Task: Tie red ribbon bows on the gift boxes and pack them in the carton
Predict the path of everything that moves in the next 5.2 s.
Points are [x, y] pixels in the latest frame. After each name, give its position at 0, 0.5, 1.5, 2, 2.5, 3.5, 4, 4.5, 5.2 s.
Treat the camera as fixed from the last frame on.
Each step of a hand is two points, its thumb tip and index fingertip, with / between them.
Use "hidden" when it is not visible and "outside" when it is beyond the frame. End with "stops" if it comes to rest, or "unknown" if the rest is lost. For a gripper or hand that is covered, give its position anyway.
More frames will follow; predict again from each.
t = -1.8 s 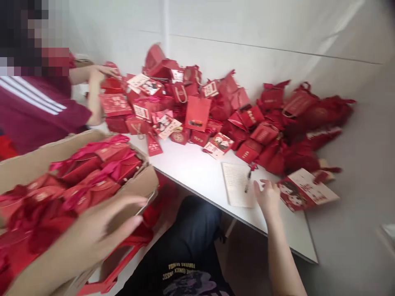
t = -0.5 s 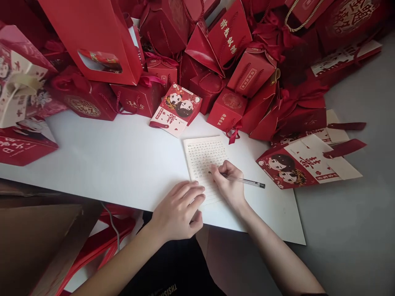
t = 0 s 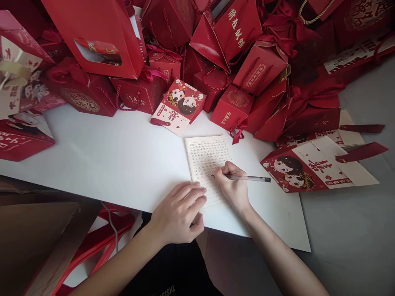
pen with black cap: [244, 178] [245, 178] hidden hidden [237, 157] [239, 159] [240, 158] stops
cream cartoon gift box with pale ribbon: [14, 78] [14, 78] outside outside outside outside hidden hidden hidden
tall red gift bag with window: [96, 35] [96, 35] [96, 35] [96, 35] [81, 49] [47, 82] stops
red gift box with bow and gold emblem: [83, 93] [83, 93] [83, 93] [83, 93] [83, 93] [98, 129] outside hidden [140, 204]
left hand: [200, 213]/[208, 202] [200, 213]/[208, 202] outside unknown

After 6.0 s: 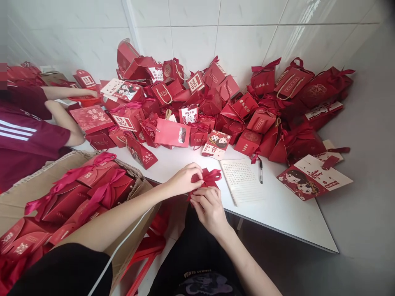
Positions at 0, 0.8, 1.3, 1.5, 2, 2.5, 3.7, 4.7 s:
red gift box with bow and gold emblem: [206, 183] [204, 190] stops
left hand: [202, 182]/[201, 182] [203, 181]/[204, 182] [206, 181]/[211, 177] [206, 179]/[206, 179] [206, 180]/[209, 181] [206, 178]/[205, 173] [204, 183]/[203, 184] [206, 184]/[203, 185]
right hand: [196, 198]/[191, 200] [216, 170]/[219, 179] [216, 185]/[222, 198] [214, 189]/[219, 201] [214, 196]/[220, 208] [219, 207]/[216, 216] [178, 203]/[172, 220] [217, 193]/[223, 203]

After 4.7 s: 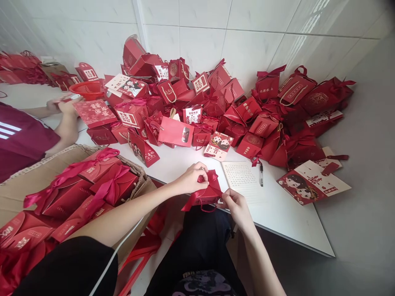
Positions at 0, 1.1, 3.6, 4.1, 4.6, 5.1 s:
pen with black cap: [260, 173] [260, 173] [260, 173] [260, 173] [264, 173] [269, 183]
red gift box with bow and gold emblem: [207, 189] [207, 187] outside stops
left hand: [209, 184]/[207, 185] [199, 174]/[196, 180] unknown
right hand: [221, 193]/[226, 204] [218, 175]/[222, 186] [234, 204]/[234, 205] [262, 176]/[266, 175] [263, 172]/[261, 173] [249, 173]/[257, 181]

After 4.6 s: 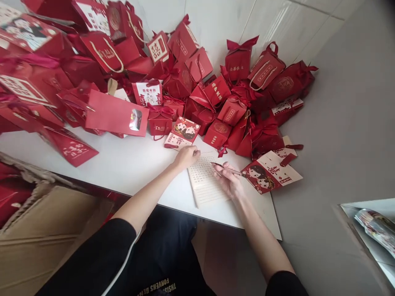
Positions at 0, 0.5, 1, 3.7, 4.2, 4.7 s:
pen with black cap: [227, 169] [232, 179] [229, 178] hidden hidden [212, 174]
lined notepad: [207, 181] [206, 182] [206, 180] hidden [193, 188] [193, 188]
right hand: [224, 169]/[224, 169] [212, 169]/[220, 178] [212, 173]/[220, 180] unknown

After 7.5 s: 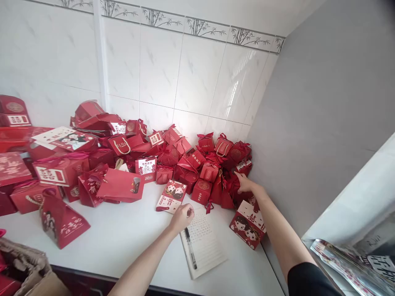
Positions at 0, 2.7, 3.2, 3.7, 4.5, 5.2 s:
pen with black cap: [191, 248] [236, 230] [217, 227] [223, 234] [223, 233] [226, 232]
right hand: [240, 191]/[233, 172] [229, 225]/[233, 222] [210, 223]/[209, 233] [207, 224]/[211, 228] [208, 229]/[217, 237] [215, 221]/[216, 222]

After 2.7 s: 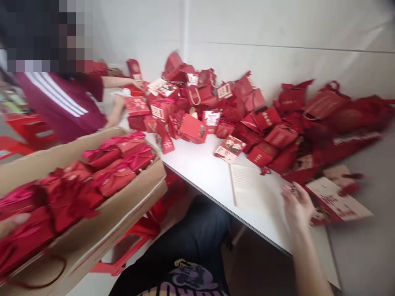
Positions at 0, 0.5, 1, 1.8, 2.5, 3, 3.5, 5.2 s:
pen with black cap: [295, 193] [270, 183] [274, 191] [275, 190] [279, 191] [245, 174] [245, 174] hidden
lined notepad: [252, 188] [247, 185] [247, 189] [246, 189] [248, 191] [246, 182] [246, 182] hidden
red gift box with bow and gold label: [281, 136] [281, 136] [281, 136] [281, 136] [281, 136] [281, 136] [277, 130] outside
right hand: [287, 186]/[293, 186] [264, 176]/[259, 184] [259, 176]/[262, 182] [258, 181]/[265, 190] [269, 179]/[269, 180] [299, 133]/[304, 130] [276, 135]/[296, 117] unknown

